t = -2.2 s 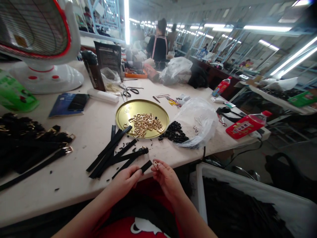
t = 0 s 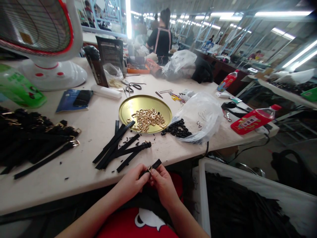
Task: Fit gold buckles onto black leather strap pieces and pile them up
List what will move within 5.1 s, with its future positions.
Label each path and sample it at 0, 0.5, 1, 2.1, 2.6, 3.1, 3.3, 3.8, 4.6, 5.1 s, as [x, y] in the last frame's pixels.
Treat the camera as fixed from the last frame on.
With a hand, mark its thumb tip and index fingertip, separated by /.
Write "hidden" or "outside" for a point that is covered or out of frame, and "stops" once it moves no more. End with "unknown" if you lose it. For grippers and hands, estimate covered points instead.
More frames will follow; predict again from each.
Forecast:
black leather strap: [150, 169] [151, 166] [154, 166] [153, 151] [154, 153] [150, 156] [148, 155] [147, 152] [150, 157] [152, 156]
small black keeper loop: hidden hidden hidden [175, 135] [160, 151] [160, 140] [159, 128] [158, 102] stops
small black keeper loop: hidden hidden hidden hidden hidden hidden hidden [161, 132] [159, 148] [160, 144]
left hand: [151, 174]/[149, 179] [152, 170]/[147, 175] [155, 170]/[146, 176] [157, 152]/[155, 159] [156, 156]/[154, 161] [154, 157]/[151, 164] [151, 156]/[150, 163] [150, 154]/[148, 160] [153, 158]/[152, 165] [154, 158]/[153, 164]
right hand: [152, 170]/[151, 169] [156, 163]/[154, 170] [155, 168]/[154, 171] [176, 132]/[173, 129] [163, 152]/[161, 147] [161, 135]/[161, 139] [169, 114]/[167, 118] [162, 135]/[162, 135] [159, 148]/[162, 151] [179, 129]/[177, 128]

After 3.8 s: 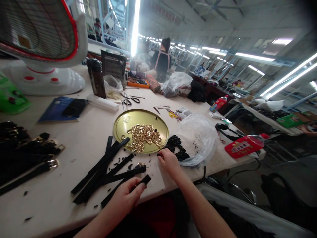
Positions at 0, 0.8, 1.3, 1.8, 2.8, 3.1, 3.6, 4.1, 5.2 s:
black leather strap: [143, 182] [147, 190] [149, 188] [148, 191] [145, 191] [146, 191] [146, 193] [148, 203] [149, 204]
small black keeper loop: [159, 154] [157, 175] [158, 168] stops
small black keeper loop: hidden hidden hidden [174, 146] [152, 184] [150, 187] [150, 191] [151, 200] [151, 204]
left hand: [146, 185]/[144, 192] [150, 193]/[148, 201] [151, 192]/[149, 198] [151, 193]/[148, 201] [147, 194]/[147, 200] [148, 195]/[145, 204] [145, 197]/[146, 205] [146, 207]/[148, 214] [146, 204]/[141, 199]
right hand: [159, 158]/[159, 158] [157, 175]/[160, 178] [177, 151]/[175, 150] [175, 149]/[173, 145] [154, 187]/[156, 188] [154, 187]/[155, 186] [154, 190]/[151, 185] [156, 194]/[148, 191] [155, 200]/[151, 199]

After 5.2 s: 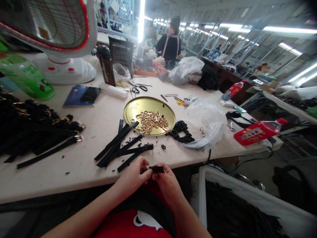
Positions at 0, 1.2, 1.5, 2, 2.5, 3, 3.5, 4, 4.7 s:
black leather strap: [155, 169] [149, 177] [150, 182] [151, 183] [151, 180] [149, 182] [150, 174] [151, 168] [150, 174]
gold buckle: [150, 169] [160, 174] [160, 180] [162, 182] [163, 179] [161, 182] [160, 173] [161, 167] hidden
small black keeper loop: [157, 169] [153, 177] [152, 181] [153, 183] [154, 180] [153, 182] [154, 172] [154, 169] hidden
left hand: [152, 169]/[148, 166] [147, 183]/[149, 180] [147, 183]/[149, 183] [147, 188]/[151, 183] [147, 185]/[154, 180] [149, 186]/[150, 180] [146, 176]/[147, 173] [147, 171]/[149, 172] [147, 175]/[148, 178]
right hand: [160, 166]/[157, 167] [154, 176]/[156, 174] [155, 180]/[154, 179] [155, 180]/[156, 180] [156, 179]/[156, 178] [154, 180]/[155, 180] [155, 175]/[155, 172] [157, 169]/[155, 167] [157, 175]/[150, 175]

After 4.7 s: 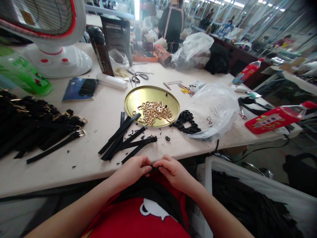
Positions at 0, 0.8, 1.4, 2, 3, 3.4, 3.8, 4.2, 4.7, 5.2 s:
black leather strap: [153, 169] [155, 171] [153, 162] [140, 143] [135, 142] stops
black leather strap: [132, 138] [132, 138] [132, 138] [133, 135] [150, 148] [155, 151] [155, 152] [149, 179] [147, 184] [157, 163]
small black keeper loop: hidden hidden hidden hidden [185, 127] [173, 139] [172, 144] [168, 155] [167, 157] [159, 162]
left hand: [151, 168]/[152, 171] [152, 171]/[152, 173] [153, 165]/[151, 171] [135, 135]/[132, 136] [149, 151]/[150, 148] [156, 153]/[157, 152] [155, 155]/[157, 154] [160, 168]/[165, 164] [160, 172]/[165, 170] [156, 162]/[153, 170]
right hand: [161, 168]/[153, 168] [162, 168]/[158, 167] [158, 163]/[153, 159] [156, 147]/[156, 141] [184, 129]/[184, 130] [175, 139]/[176, 140] [175, 140]/[170, 144] [170, 149]/[166, 153] [169, 155]/[166, 158] [161, 160]/[159, 158]

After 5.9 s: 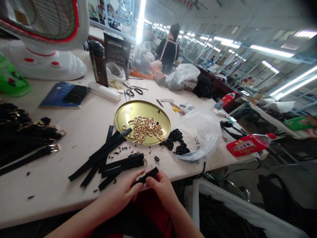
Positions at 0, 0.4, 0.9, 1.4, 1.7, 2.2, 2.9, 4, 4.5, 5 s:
black leather strap: [145, 178] [137, 169] [129, 165] [131, 179] [136, 179] [141, 182] [140, 186] [145, 185] [145, 181] [142, 182]
gold buckle: hidden [159, 134] [139, 172] [141, 183] [150, 173] [149, 176] [140, 191] [141, 186] [141, 181] [137, 183]
left hand: [143, 182]/[146, 172] [139, 173]/[136, 179] [138, 168]/[134, 174] [140, 180]/[136, 182] [136, 184]/[136, 191] [138, 186]/[139, 189] [140, 191]/[135, 199] [145, 191]/[139, 196] [146, 184]/[139, 189] [144, 185]/[141, 191]
right hand: [151, 173]/[149, 172] [159, 136]/[158, 137] [141, 172]/[139, 176] [137, 189]/[138, 179] [152, 175]/[151, 170] [151, 175]/[149, 170] [145, 184]/[145, 192] [145, 186]/[145, 187] [150, 181]/[146, 190] [171, 142]/[170, 143]

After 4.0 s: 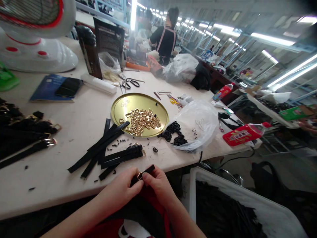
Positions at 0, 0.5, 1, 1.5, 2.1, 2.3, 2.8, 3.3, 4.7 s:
black leather strap: [143, 174] [143, 170] [140, 172] [135, 172] [139, 167] [140, 169] [141, 169] [141, 174] [141, 183]
small black keeper loop: hidden hidden [166, 134] [168, 136] [143, 165] [143, 167] [144, 167] [144, 172] [142, 182]
left hand: [143, 180]/[138, 184] [145, 174]/[137, 179] [142, 174]/[140, 180] [140, 174]/[138, 177] [139, 170]/[140, 173] [140, 172]/[138, 180] [141, 173]/[139, 181] [139, 178]/[137, 186] [139, 182]/[137, 183]
right hand: [144, 175]/[144, 176] [148, 170]/[145, 179] [169, 134]/[168, 135] [169, 135]/[168, 136] [144, 169]/[139, 163] [147, 168]/[140, 164] [148, 165]/[146, 162] [148, 171]/[147, 171] [141, 180]/[139, 175]

